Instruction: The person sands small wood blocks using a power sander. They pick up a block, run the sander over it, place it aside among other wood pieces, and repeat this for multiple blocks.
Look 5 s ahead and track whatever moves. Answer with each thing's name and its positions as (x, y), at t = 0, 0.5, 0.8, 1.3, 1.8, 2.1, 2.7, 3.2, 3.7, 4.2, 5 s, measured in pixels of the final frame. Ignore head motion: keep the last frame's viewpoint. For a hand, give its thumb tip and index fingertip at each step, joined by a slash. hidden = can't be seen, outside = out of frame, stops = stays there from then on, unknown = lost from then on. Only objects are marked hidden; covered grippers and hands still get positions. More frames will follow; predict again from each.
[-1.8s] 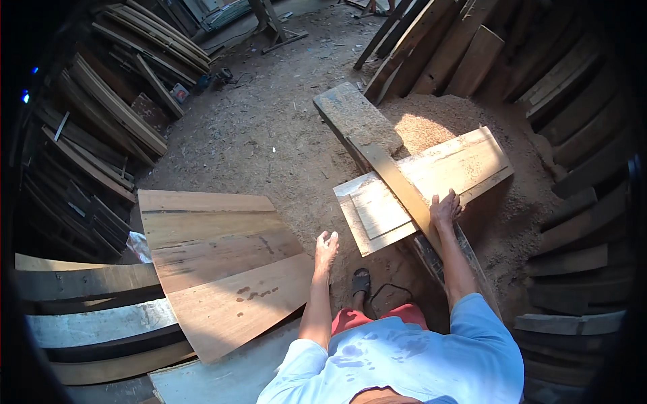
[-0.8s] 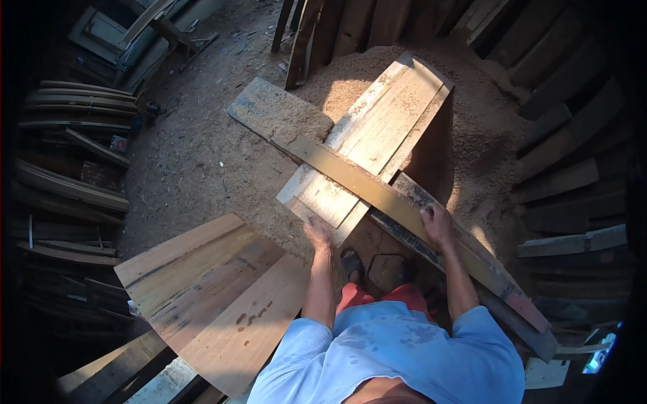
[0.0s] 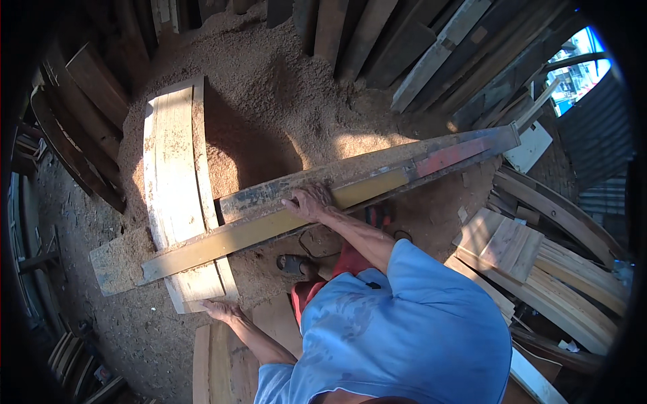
red electric hand planer: (378, 215) (378, 215) (378, 215) (378, 215) (378, 215) (378, 215) (378, 215) (378, 215) (371, 222) (362, 230) (275, 289)
pale wooden panel with beveled edges: (180, 192) (182, 204) (185, 206) (185, 210) (177, 199) stops
left hand: (198, 300)/(201, 289) (202, 295)/(202, 285) (205, 294)/(204, 285) (204, 293)/(204, 285) (245, 284)/(246, 284) (218, 307)/(209, 312) (209, 281)/(189, 288) (193, 298)/(177, 305) (195, 306)/(180, 312) (215, 286)/(195, 297) (204, 333)/(200, 336)
right hand: (286, 204)/(297, 201) (296, 214)/(297, 187) (304, 223)/(297, 187) (300, 218)/(293, 182) (298, 217)/(292, 181) (296, 219)/(290, 183) (351, 253)/(353, 245) (379, 240)/(381, 235) (376, 232)/(381, 223) (354, 228)/(356, 210) (284, 298)/(274, 283)

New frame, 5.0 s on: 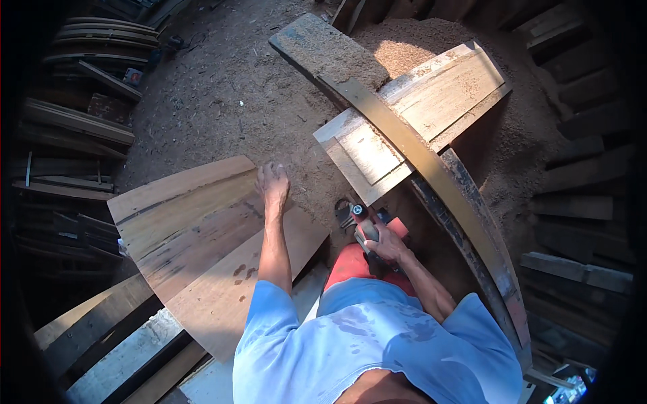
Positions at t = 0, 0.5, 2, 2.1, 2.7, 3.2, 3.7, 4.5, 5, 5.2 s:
red electric hand planer: (372, 230) (343, 222) (316, 134) (317, 137) (366, 206) (350, 184) (316, 134) (418, 186) (398, 201) (385, 208)
left hand: (284, 169)/(273, 165) (342, 241)/(325, 231) (310, 151)/(307, 151) (312, 157)/(305, 153) (364, 228)/(342, 213) (347, 205)/(327, 193) (310, 152)/(303, 148) (371, 184)/(371, 186) (377, 228)/(378, 229) (359, 233)/(352, 229)
right hand: (371, 244)/(376, 227) (342, 245)/(346, 238) (308, 149)/(319, 151) (312, 155)/(321, 157) (368, 231)/(374, 227) (349, 209)/(357, 205) (310, 148)/(320, 151) (449, 200)/(432, 186) (426, 212)/(412, 208) (405, 223)/(397, 222)

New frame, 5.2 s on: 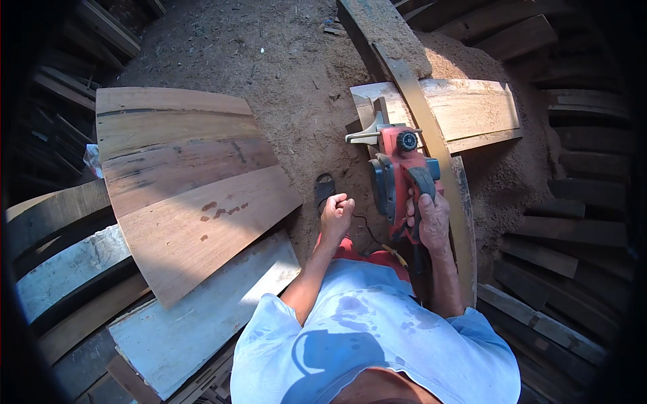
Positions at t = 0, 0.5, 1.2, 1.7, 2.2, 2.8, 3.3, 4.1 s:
red electric hand planer: (402, 177) (378, 186) (366, 139) (348, 83) (308, 132) (339, 172) (371, 217) (369, 220)
left hand: (353, 202)/(344, 197) (370, 211)/(352, 189) (358, 165)/(342, 148) (339, 106)/(331, 103) (285, 144)/(279, 147) (329, 116)/(311, 109) (364, 130)/(365, 131) (372, 136)/(369, 140)
right hand: (425, 193)/(410, 194) (387, 204)/(384, 207) (370, 155)/(369, 163) (346, 90)/(350, 101) (306, 135)/(311, 138) (325, 186)/(334, 187) (363, 220)/(370, 216) (364, 212)/(368, 217)

